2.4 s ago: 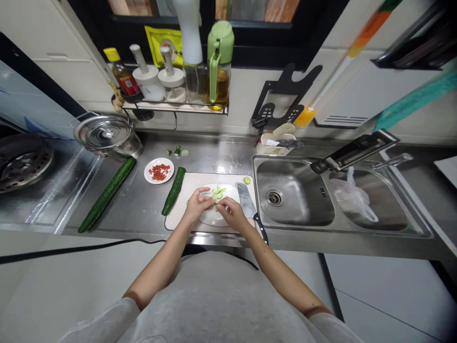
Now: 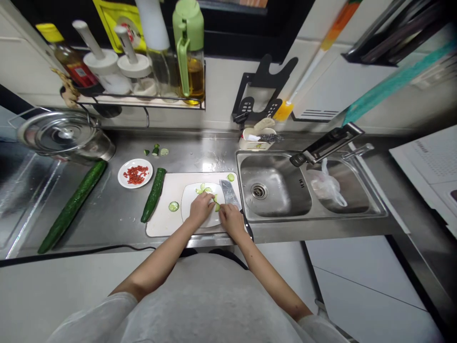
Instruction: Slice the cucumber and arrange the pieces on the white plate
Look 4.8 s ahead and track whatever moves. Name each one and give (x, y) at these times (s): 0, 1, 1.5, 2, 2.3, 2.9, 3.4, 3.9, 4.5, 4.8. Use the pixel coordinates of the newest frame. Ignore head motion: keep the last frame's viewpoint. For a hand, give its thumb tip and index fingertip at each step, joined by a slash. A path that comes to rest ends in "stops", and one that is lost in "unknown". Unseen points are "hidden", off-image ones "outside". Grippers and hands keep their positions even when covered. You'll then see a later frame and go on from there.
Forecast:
thin cucumber slice: (174, 206) (174, 206) (174, 206) (174, 206) (174, 207) (175, 206) (188, 207) (195, 207) stops
left hand: (213, 202)/(215, 199) (202, 199)/(203, 195) (167, 205)/(167, 202) (171, 207)/(170, 204) (172, 208)/(172, 205) (171, 208)/(173, 207) (190, 203)/(187, 199) (198, 209)/(195, 204) (192, 200)/(194, 203) (197, 205)/(193, 198)
right hand: (221, 210)/(219, 208) (232, 205)/(231, 201) (239, 205)/(237, 202) (237, 207)/(235, 205) (235, 207)/(233, 206) (232, 207)/(231, 205) (203, 201)/(202, 198) (198, 206)/(198, 207) (201, 203)/(201, 204) (199, 209)/(198, 209)

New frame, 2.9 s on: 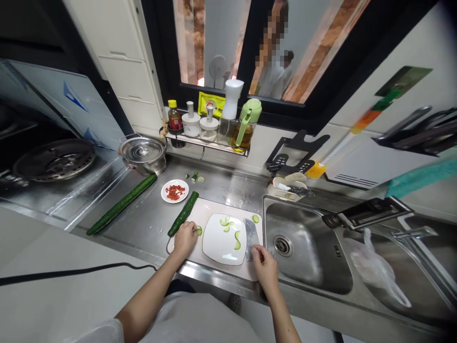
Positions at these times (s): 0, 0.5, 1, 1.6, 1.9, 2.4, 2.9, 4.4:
thin cucumber slice: (199, 231) (216, 233) (223, 234) (224, 232) (224, 235) (224, 232) (225, 230) (235, 239)
left hand: (193, 232)/(195, 231) (218, 230)/(214, 226) (225, 237)/(221, 233) (221, 228)/(220, 232) (224, 234)/(220, 227) (224, 236)/(219, 224) (226, 235)/(220, 222) (233, 241)/(233, 238)
right hand: (254, 249)/(252, 248) (229, 233)/(227, 230) (224, 235)/(223, 237) (228, 233)/(227, 235) (226, 239)/(223, 238) (226, 238)/(224, 240) (226, 236)/(226, 240) (239, 237)/(239, 238)

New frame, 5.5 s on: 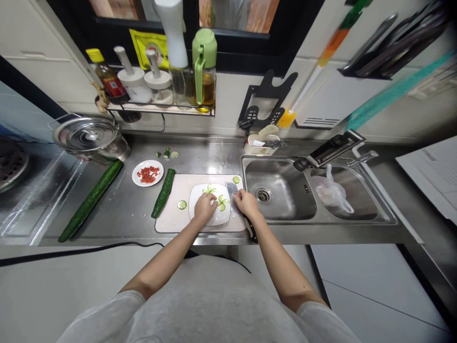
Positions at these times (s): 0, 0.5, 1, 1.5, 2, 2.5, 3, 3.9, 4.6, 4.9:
thin cucumber slice: (181, 204) (181, 204) (181, 204) (181, 204) (183, 203) (183, 203) (183, 203) (183, 203) (197, 208) (207, 211)
left hand: (216, 201)/(216, 200) (221, 200)/(219, 201) (220, 200)/(219, 200) (173, 199)/(171, 197) (180, 205)/(179, 201) (179, 204)/(180, 203) (179, 204)/(179, 203) (180, 206)/(180, 204) (195, 209)/(193, 207) (206, 213)/(205, 209)
right hand: (234, 196)/(236, 198) (228, 200)/(231, 201) (229, 198)/(232, 201) (270, 196)/(270, 199) (259, 200)/(259, 201) (255, 204)/(255, 205) (252, 205)/(252, 205) (250, 205)/(250, 207) (233, 209)/(233, 211) (215, 213)/(214, 209)

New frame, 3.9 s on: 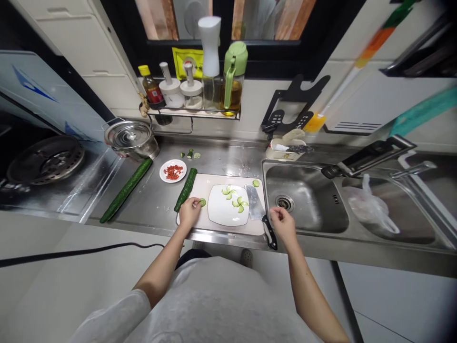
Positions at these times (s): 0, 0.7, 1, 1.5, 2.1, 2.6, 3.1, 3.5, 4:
thin cucumber slice: (202, 202) (216, 207) (227, 211) (227, 210) (227, 210) (226, 208) (228, 208) (227, 211) (225, 214)
left hand: (200, 203)/(200, 202) (215, 208)/(213, 205) (225, 212)/(224, 209) (226, 207)/(222, 206) (228, 207)/(223, 203) (228, 206)/(222, 200) (228, 207)/(224, 200) (227, 210)/(225, 203) (222, 214)/(225, 209)
right hand: (271, 210)/(270, 212) (253, 211)/(252, 214) (234, 213)/(233, 210) (232, 209)/(231, 211) (230, 212)/(227, 214) (230, 211)/(229, 215) (230, 211)/(230, 214) (229, 215)/(230, 217) (228, 217)/(228, 219)

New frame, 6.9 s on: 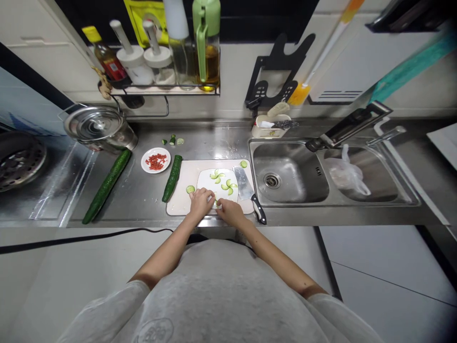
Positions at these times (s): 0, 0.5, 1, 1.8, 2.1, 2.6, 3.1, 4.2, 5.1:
left hand: (213, 197)/(214, 198) (214, 197)/(214, 198) (214, 197)/(214, 198) (214, 197)/(214, 198) (214, 197)/(214, 197) (217, 210)/(217, 208) (217, 211)/(218, 208) (215, 213)/(217, 212) (211, 206)/(213, 203)
right hand: (219, 209)/(219, 206) (220, 209)/(217, 207) (220, 210)/(218, 209) (218, 197)/(218, 199) (220, 198)/(219, 199) (221, 204)/(219, 204) (222, 204)/(219, 203) (220, 204)/(219, 203) (224, 200)/(221, 199)

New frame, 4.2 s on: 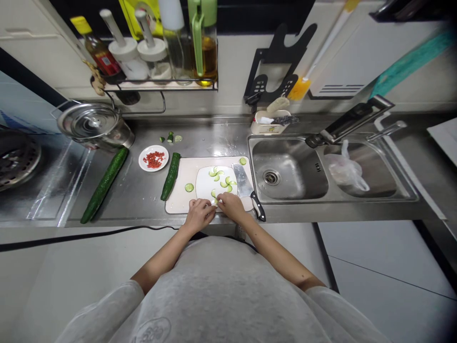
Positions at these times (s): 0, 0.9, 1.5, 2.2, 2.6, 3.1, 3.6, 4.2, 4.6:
left hand: (214, 211)/(216, 209) (210, 204)/(212, 201) (216, 206)/(217, 205) (215, 207)/(215, 203) (215, 206)/(215, 205) (214, 201)/(214, 202) (208, 203)/(214, 202) (209, 208)/(215, 207) (201, 202)/(206, 198)

